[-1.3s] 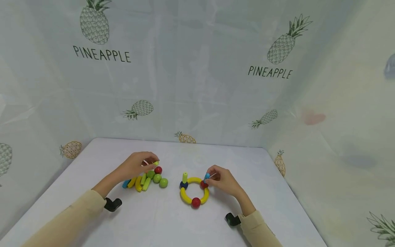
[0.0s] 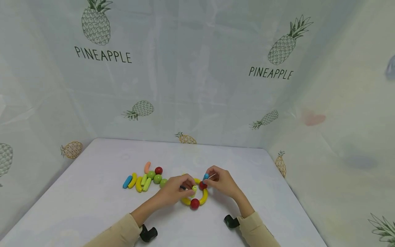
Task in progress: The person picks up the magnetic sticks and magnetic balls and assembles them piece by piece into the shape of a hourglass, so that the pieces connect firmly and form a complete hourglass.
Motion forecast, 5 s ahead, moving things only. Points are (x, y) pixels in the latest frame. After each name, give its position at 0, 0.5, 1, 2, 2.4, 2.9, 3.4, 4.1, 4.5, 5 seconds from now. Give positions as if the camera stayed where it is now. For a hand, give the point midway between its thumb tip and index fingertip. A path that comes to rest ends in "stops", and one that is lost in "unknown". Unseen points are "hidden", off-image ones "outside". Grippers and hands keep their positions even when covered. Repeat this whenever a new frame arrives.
green magnetic ball: (164, 183) (164, 183) (164, 183) (164, 183) (164, 183) (164, 183) (165, 183) (165, 184) (167, 183) (173, 172)
left hand: (196, 192) (199, 198) (197, 195) (196, 192) (191, 189) (173, 180) (167, 185) (167, 187) (169, 185) (176, 175)

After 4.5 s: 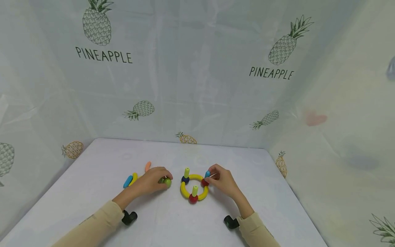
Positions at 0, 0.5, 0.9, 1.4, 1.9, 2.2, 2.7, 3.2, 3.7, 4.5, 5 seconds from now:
green magnetic ball: (167, 183) (174, 172) (182, 167) (188, 165) (188, 165) (190, 167) (193, 169) (196, 172) stops
left hand: (170, 185) (176, 175) (184, 169) (189, 167) (189, 167) (190, 169) (194, 171) (197, 174) stops

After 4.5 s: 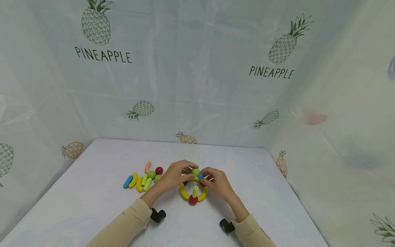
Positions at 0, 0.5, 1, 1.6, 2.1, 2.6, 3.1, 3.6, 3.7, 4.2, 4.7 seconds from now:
left hand: (197, 174) (196, 175) (195, 175) (194, 175) (189, 178) (193, 189) (196, 188) (195, 182) stops

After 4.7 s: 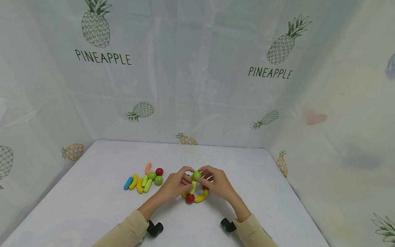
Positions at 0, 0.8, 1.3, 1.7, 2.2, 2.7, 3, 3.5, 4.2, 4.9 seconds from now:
blue magnetic stick: (128, 183) (128, 183) (128, 183) (128, 183) (128, 183) (128, 183) (128, 183) (129, 182) (126, 182) (130, 174)
left hand: (195, 182) (195, 182) (195, 182) (195, 182) (195, 182) (175, 173) (154, 174) (131, 181) (125, 184) (128, 178)

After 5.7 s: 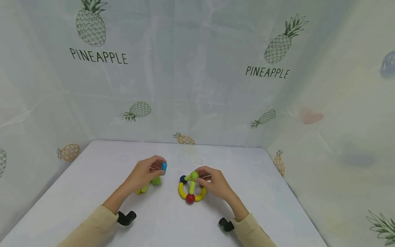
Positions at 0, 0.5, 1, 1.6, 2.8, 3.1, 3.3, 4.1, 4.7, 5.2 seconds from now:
blue magnetic stick: (164, 167) (185, 168) (193, 169) (195, 167) (198, 168) stops
left hand: (164, 169) (186, 169) (194, 170) (195, 169) (196, 170) (195, 170) (189, 165) (168, 166) (160, 176) (159, 182)
right hand: (196, 179) (195, 179) (196, 178) (196, 178) (199, 172) stops

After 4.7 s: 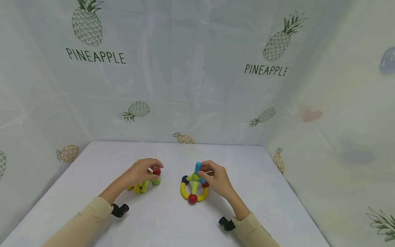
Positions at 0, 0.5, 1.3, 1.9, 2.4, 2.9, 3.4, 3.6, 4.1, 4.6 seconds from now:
green magnetic ball: (156, 180) (156, 180) (158, 181) (167, 169) (179, 161) (191, 157) (196, 159) (197, 159) (198, 160) (200, 161)
left hand: (160, 175) (158, 182) (160, 183) (168, 172) (180, 164) (192, 159) (197, 161) (198, 161) stops
right hand: (199, 172) (199, 172) (199, 172) (199, 172) (198, 172) (198, 172) (198, 172) (198, 172) (200, 170) (203, 164)

